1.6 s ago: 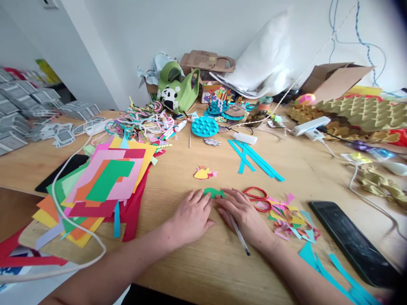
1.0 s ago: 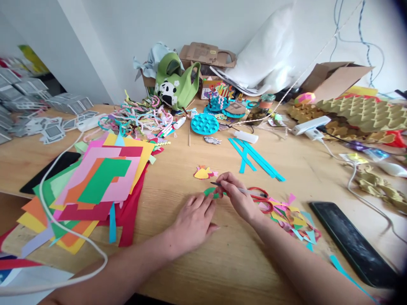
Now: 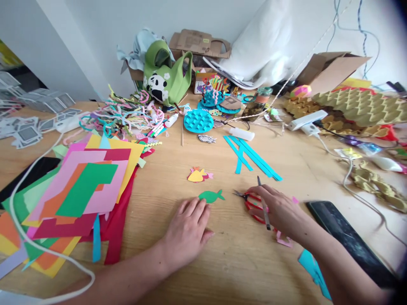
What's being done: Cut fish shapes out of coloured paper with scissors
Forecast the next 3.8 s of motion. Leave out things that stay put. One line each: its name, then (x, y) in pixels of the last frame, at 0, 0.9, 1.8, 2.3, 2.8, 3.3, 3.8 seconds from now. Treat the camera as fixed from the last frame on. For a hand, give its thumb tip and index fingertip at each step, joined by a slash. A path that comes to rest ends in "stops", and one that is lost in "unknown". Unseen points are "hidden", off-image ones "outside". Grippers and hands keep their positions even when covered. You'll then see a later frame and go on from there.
grey pen: (264, 203) (252, 177) (226, 187) (225, 186) (224, 186) stops
red-handled scissors: (253, 203) (245, 179) stops
left hand: (215, 233)/(211, 208) (215, 234)/(210, 208) (214, 233)/(211, 209) (212, 232)/(209, 210) (212, 231)/(206, 210) (211, 231)/(206, 212) (209, 226)/(201, 214)
right hand: (250, 203)/(247, 195) (243, 172)/(241, 166) (204, 188)/(211, 192) stops

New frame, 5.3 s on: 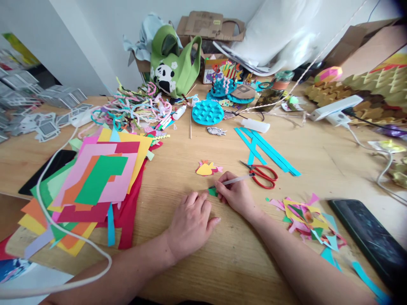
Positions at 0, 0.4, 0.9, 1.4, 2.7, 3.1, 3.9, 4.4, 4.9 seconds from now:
left hand: (217, 219)/(210, 208) (217, 219)/(209, 208) (217, 219)/(209, 208) (217, 219)/(211, 205) (217, 219)/(213, 199) stops

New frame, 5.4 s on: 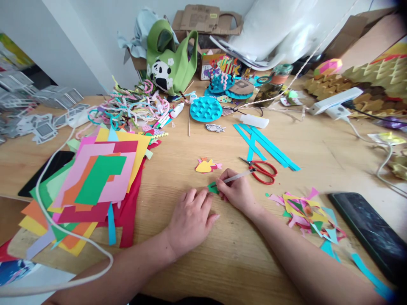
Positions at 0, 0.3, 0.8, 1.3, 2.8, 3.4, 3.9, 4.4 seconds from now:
grey pen: (233, 178) (234, 178) (233, 178) (234, 178) (233, 179) (233, 180) (253, 180) (253, 176)
left hand: (217, 216)/(213, 197) (216, 216)/(215, 197) (216, 215)/(215, 197) (216, 216)/(215, 197) (216, 216)/(215, 198) (216, 216)/(215, 198) (215, 214)/(214, 197) (222, 221)/(217, 207)
right hand: (215, 181)/(220, 184) (215, 181)/(221, 184) (215, 181)/(220, 185) (215, 182)/(221, 185) (215, 183)/(221, 187) (214, 183)/(221, 187) (228, 172)/(234, 181) (229, 169)/(235, 174)

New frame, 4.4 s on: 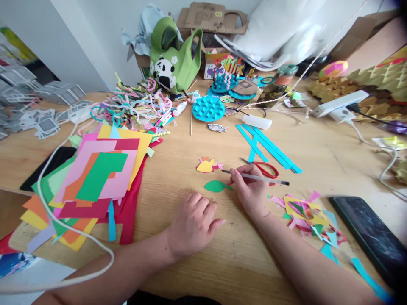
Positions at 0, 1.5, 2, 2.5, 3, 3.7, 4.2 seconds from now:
grey pen: (255, 177) (235, 176) (235, 176) (232, 177) stops
left hand: (222, 220)/(217, 207) (221, 222)/(220, 197) stops
right hand: (231, 169)/(236, 175) (217, 175)/(224, 180) stops

